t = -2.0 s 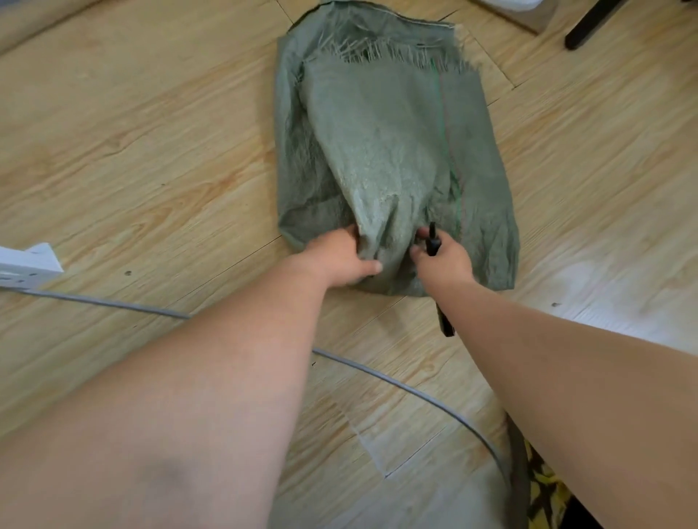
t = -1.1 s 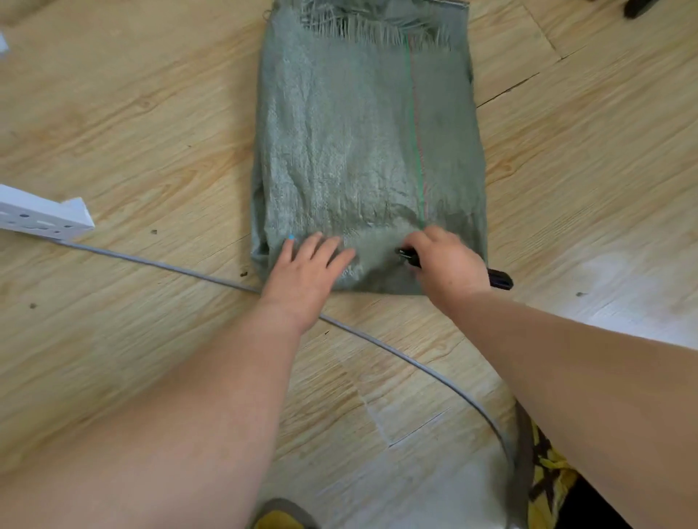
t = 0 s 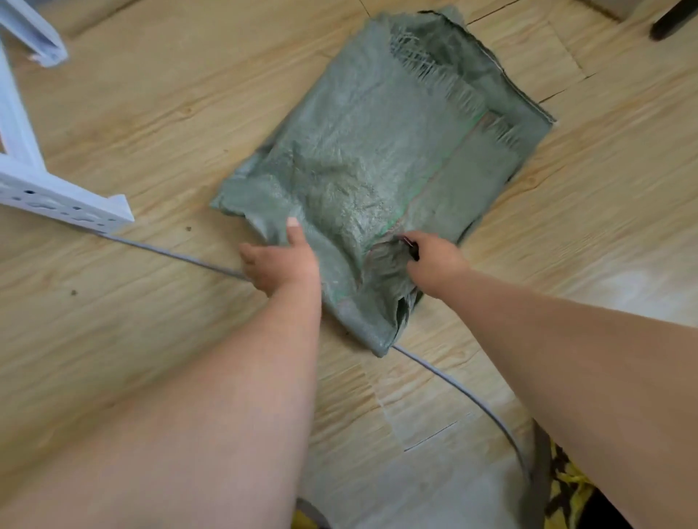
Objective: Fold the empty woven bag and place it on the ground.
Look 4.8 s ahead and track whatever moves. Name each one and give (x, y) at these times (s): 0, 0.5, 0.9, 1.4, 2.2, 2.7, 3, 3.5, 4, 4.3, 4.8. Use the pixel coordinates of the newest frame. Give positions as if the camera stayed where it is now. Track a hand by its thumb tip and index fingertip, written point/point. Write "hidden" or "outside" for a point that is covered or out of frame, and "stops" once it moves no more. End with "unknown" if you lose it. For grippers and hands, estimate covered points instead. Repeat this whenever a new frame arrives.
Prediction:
green woven bag: (387, 169) (426, 174) (422, 186) (521, 172) (454, 198) (407, 171) (426, 180) (469, 168) (489, 195) (500, 204) (474, 225)
black utility knife: (411, 249) (444, 258) (407, 255) (452, 287) (444, 260) (371, 231) (406, 280) (470, 307) (498, 336) (597, 298) (524, 263)
left hand: (298, 224)/(254, 246) (308, 257)/(269, 265) (276, 238)/(266, 234) (444, 227)/(482, 202) (358, 272)/(312, 258) (310, 210)/(303, 149) (340, 176)/(333, 102) (463, 196)/(489, 122) (545, 254)/(554, 199) (517, 244)/(510, 217) (461, 291)/(459, 276)
right hand: (415, 258)/(399, 231) (424, 257)/(395, 220) (410, 269)/(391, 234) (441, 254)/(442, 229) (420, 234)/(428, 206) (350, 206)/(346, 182) (378, 252)/(375, 226) (463, 261)/(475, 248) (489, 295)/(475, 297) (599, 282)/(588, 279) (521, 272)/(519, 248)

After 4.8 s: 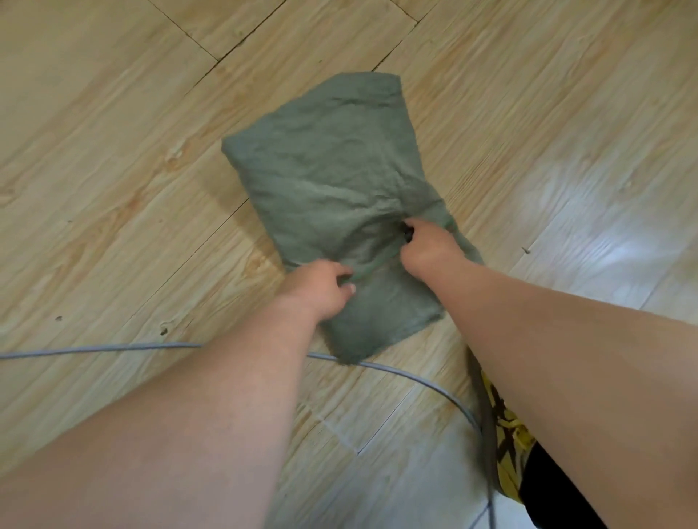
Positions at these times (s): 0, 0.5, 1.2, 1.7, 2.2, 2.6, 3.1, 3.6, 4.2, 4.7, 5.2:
green woven bag: (347, 213) (344, 223) (356, 225) (328, 248) (77, 103) (56, 85) (183, 226) (236, 232) (287, 230) (251, 231) (258, 235)
black utility knife: (408, 232) (372, 177) (423, 178) (413, 234) (244, 140) (207, 129) (319, 241) (295, 194) (289, 209) (284, 219) (285, 237)
left hand: (352, 284)/(351, 267) (323, 235)/(318, 214) (332, 212)/(331, 144) (289, 237)/(287, 252) outside outside (116, 270)/(129, 299) (236, 272)/(207, 227) (272, 280)/(240, 231) (262, 276)/(237, 263) (243, 287)/(219, 196)
right hand: (405, 243)/(401, 219) (370, 189)/(361, 163) (419, 193)/(425, 174) (370, 195)/(384, 212) (174, 53)/(202, 95) (125, 31)/(164, 73) (270, 193)/(287, 206) (286, 189)/(311, 163) (289, 221)/(280, 186) (276, 225)/(272, 200) (280, 242)/(272, 207)

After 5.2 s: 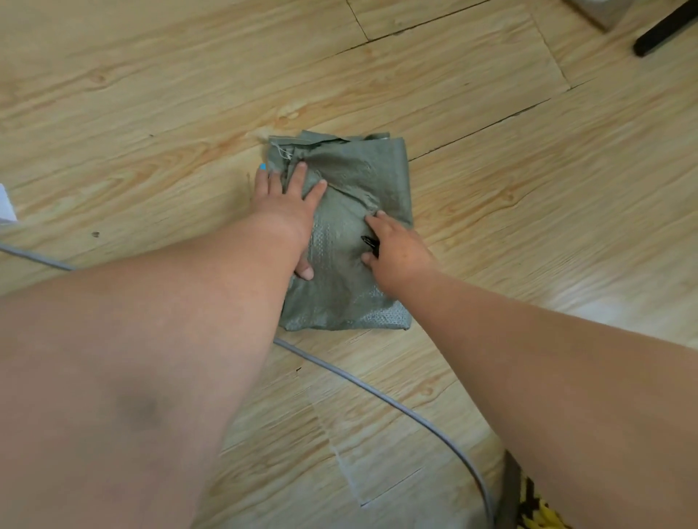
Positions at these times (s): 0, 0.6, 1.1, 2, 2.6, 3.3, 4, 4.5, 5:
green woven bag: (344, 231) (344, 238) (139, 165) (29, 148) outside stops
black utility knife: (372, 244) (428, 261) (325, 255) (233, 230) (231, 271) (69, 312) hidden hidden hidden
left hand: (310, 279)/(320, 175) (320, 267)/(332, 224) (239, 298)/(242, 274) (89, 292)/(103, 237) (109, 304)/(113, 286) (86, 375)/(117, 374) unknown
right hand: (367, 248)/(370, 208) (413, 262)/(432, 242) (270, 218)/(281, 189) (211, 242)/(225, 218) (146, 258)/(169, 253) outside unknown

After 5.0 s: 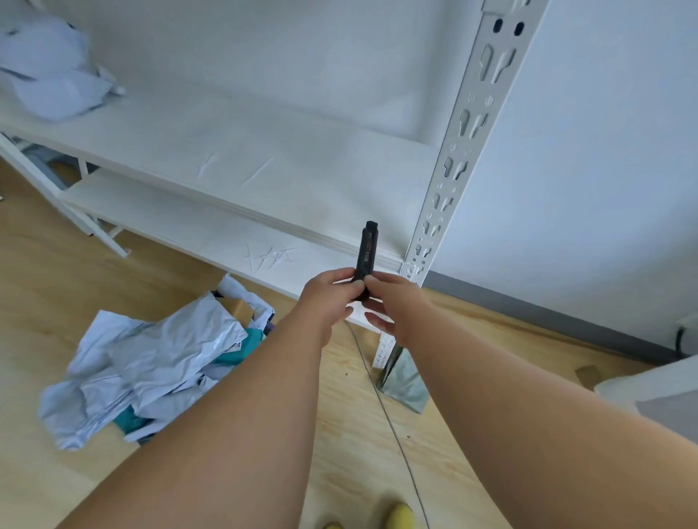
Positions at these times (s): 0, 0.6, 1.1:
black utility knife: (365, 262) (366, 217) (363, 196)
left hand: (361, 284)/(358, 271) (356, 245)/(372, 232) (359, 235)/(373, 223)
right hand: (366, 280)/(362, 277) (366, 243)/(374, 232) (359, 225)/(358, 210)

